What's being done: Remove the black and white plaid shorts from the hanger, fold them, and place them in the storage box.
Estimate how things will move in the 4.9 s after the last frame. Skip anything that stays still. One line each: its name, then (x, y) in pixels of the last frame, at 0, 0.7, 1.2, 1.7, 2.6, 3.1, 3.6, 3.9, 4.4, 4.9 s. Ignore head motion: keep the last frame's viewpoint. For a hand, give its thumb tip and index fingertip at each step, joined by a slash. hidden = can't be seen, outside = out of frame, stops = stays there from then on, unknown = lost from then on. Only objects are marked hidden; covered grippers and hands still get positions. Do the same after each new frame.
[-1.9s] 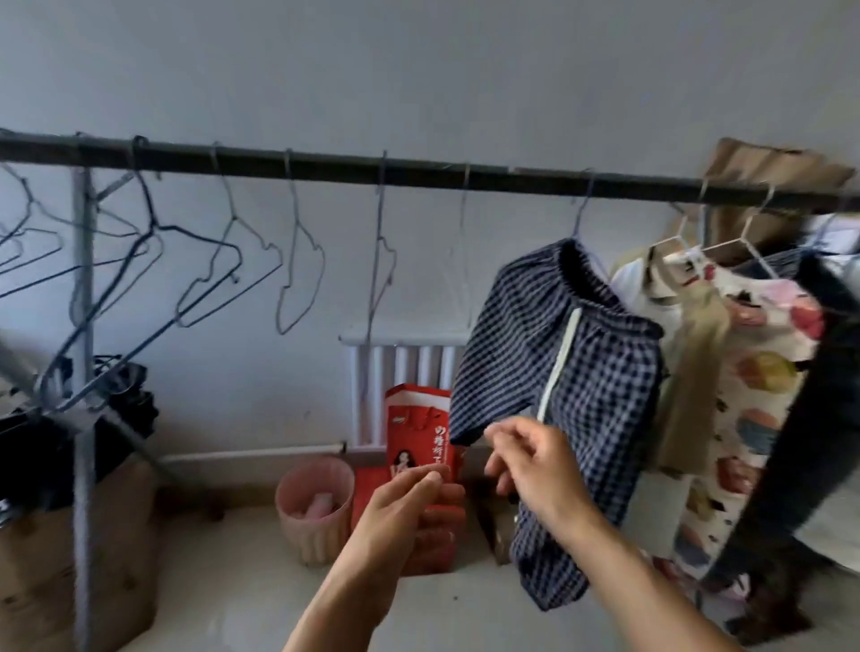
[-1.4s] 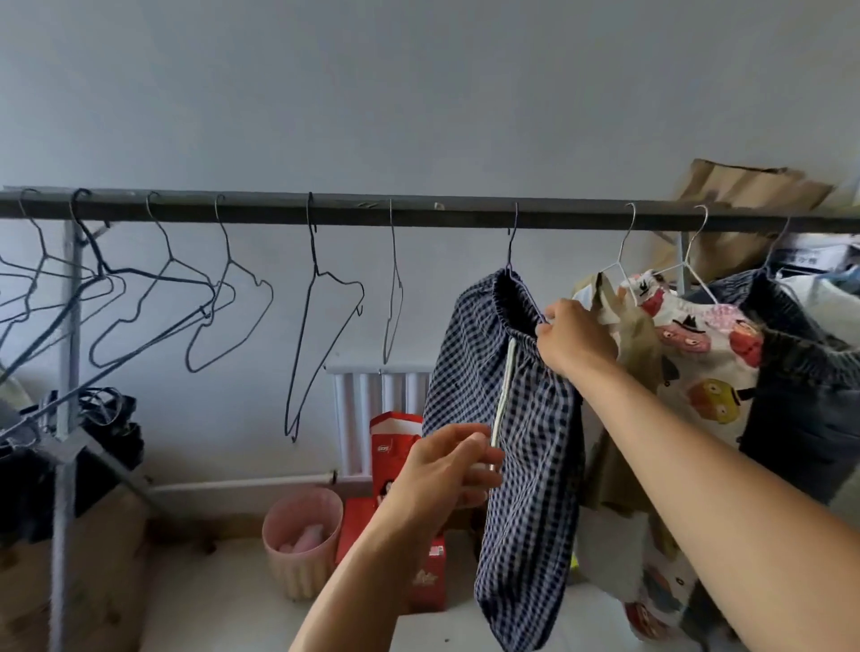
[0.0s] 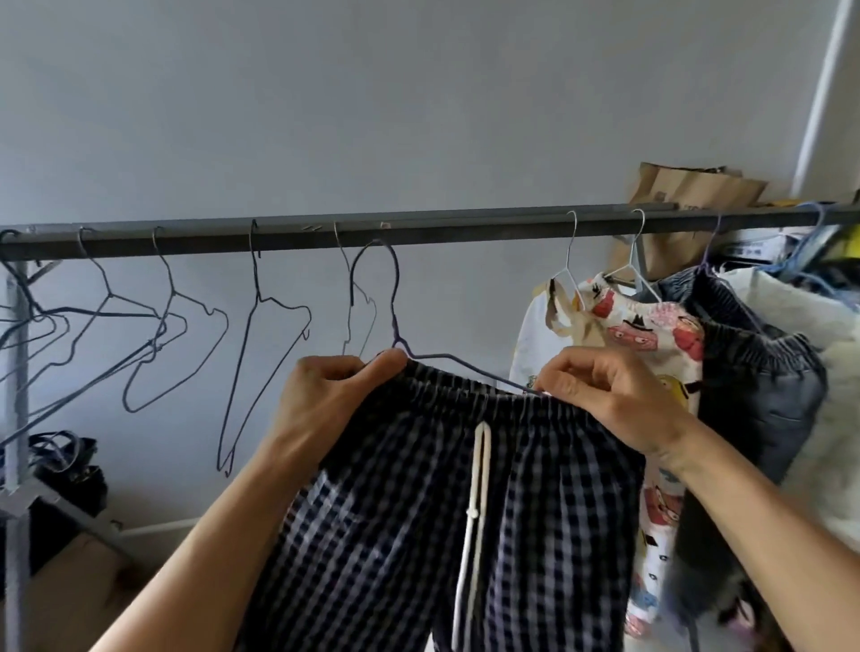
black and white plaid shorts: (450, 518) (429, 538) (298, 602) (256, 600) (335, 584) (247, 553) (145, 580) outside outside outside
purple wire hanger: (410, 355) (336, 364) (218, 321) (310, 388) (462, 396) (441, 308) (396, 327) (379, 336) stops
left hand: (407, 350)/(361, 404) (322, 370)/(297, 439) (222, 356)/(217, 414) (263, 401)/(270, 412) (261, 411)/(263, 419) (223, 405)/(257, 385) (180, 429)/(171, 406) (134, 453)/(123, 427) outside outside
right hand: (539, 371)/(535, 390) (531, 364)/(540, 364) (531, 398)/(536, 394) (365, 373)/(361, 347) (428, 340)/(442, 353) (429, 252)/(430, 263) (391, 294)/(403, 295) (318, 335)/(311, 315) (209, 596)/(215, 586) (234, 513)/(245, 481)

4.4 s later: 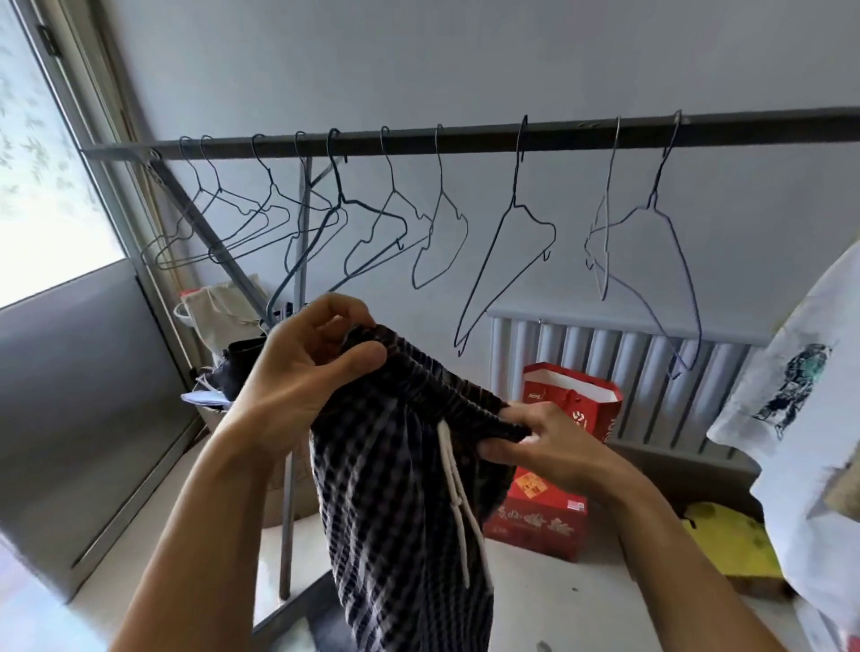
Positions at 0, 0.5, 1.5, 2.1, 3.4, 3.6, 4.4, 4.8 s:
black and white plaid shorts: (407, 484) (431, 493) (459, 485) (449, 468) (439, 493) (422, 487) (433, 488) (433, 483)
left hand: (395, 351)/(376, 329) (350, 376)/(354, 366) (437, 339)/(465, 342) (419, 326)/(427, 334) (376, 403)/(409, 418) (368, 373)/(399, 384) (340, 378)/(322, 340) (349, 403)/(340, 361)
right hand: (475, 444)/(474, 439) (512, 384)/(515, 362) (446, 361)/(465, 335) (484, 359)/(478, 341) (540, 345)/(513, 344) (535, 369)/(495, 360) (519, 355)/(541, 339) (520, 398)/(515, 354)

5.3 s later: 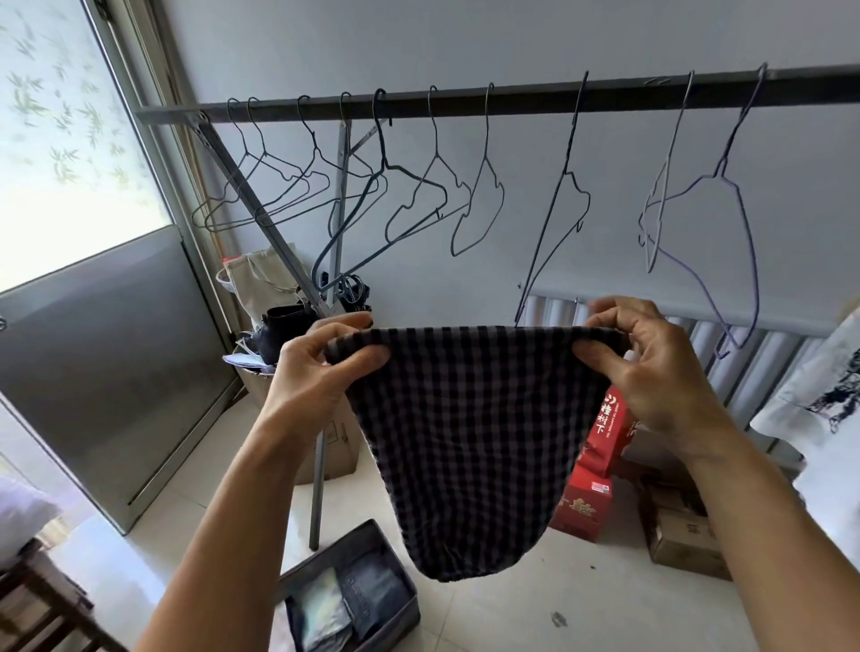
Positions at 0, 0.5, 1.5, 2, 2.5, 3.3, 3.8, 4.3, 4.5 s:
black and white plaid shorts: (473, 441) (478, 450) (402, 465) (283, 487) (210, 451) (116, 475) (142, 438) (131, 421) (125, 423)
left hand: (388, 351)/(382, 339) (360, 328)/(385, 331) (343, 414)/(350, 399) (220, 410)/(236, 408) (137, 375)/(103, 371) (113, 355)/(108, 320) (98, 397)/(112, 398) (53, 396)/(134, 400) (38, 403)/(134, 405)
right hand: (571, 339)/(574, 333) (556, 276)/(549, 294) (509, 281)/(462, 305) (345, 407)/(351, 387) (292, 393)/(321, 355) (121, 431)/(136, 432) (129, 390)/(135, 402) (118, 365)/(108, 385) (137, 367)/(128, 387)

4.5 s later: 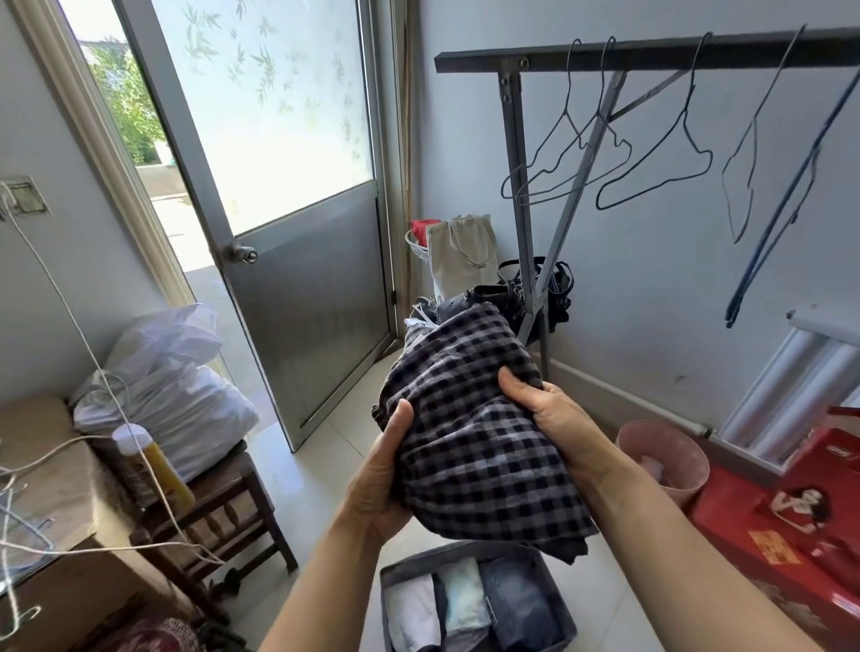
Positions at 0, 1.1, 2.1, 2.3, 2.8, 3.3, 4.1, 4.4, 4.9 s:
black and white plaid shorts: (477, 437) (486, 405) (491, 405) (490, 394) (467, 430) (444, 449) (503, 589) (518, 581) (514, 591)
left hand: (428, 405)/(460, 406) (474, 362)/(475, 363) (514, 368)/(500, 333) (472, 347)/(438, 339) (448, 396)/(405, 395) (424, 453)/(415, 419) (486, 599)/(477, 561) (509, 602)/(493, 567) (511, 616)/(486, 586)
right hand: (492, 371)/(470, 389) (482, 400)/(479, 357) (501, 352)/(479, 365) (511, 350)/(486, 364) (468, 390)/(458, 409) (461, 424)/(461, 404) (517, 583)/(517, 554) (531, 576)/(526, 553) (522, 597)/(515, 565)

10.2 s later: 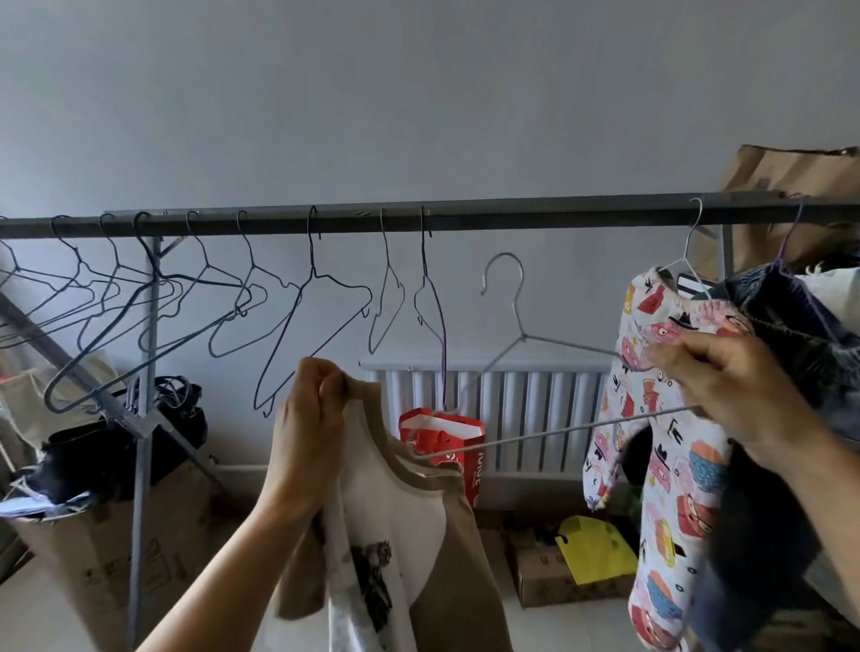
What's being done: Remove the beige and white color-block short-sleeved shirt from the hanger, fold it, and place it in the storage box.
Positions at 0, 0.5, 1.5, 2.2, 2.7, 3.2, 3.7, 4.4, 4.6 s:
beige and white short-sleeved shirt: (390, 538) (368, 513) (380, 547) (340, 556) (371, 556) (300, 580) (322, 588) (356, 564) (359, 577)
white wire hanger: (537, 376) (526, 253) (488, 298) stops
left hand: (330, 378)/(342, 386) (350, 356)/(355, 370) (327, 369)/(333, 378) (248, 359)/(280, 383) (257, 368)/(244, 400) (193, 438)/(190, 444) (145, 449)/(152, 458) (185, 424)/(187, 465) (236, 423)/(240, 453)
right hand: (646, 348)/(671, 385) (583, 253)/(592, 260) (353, 378)/(333, 392) (305, 380)/(299, 392) (338, 426)/(337, 426) (394, 435)/(382, 443) (368, 456)/(361, 434) (356, 389)/(363, 429) (310, 407)/(320, 443)

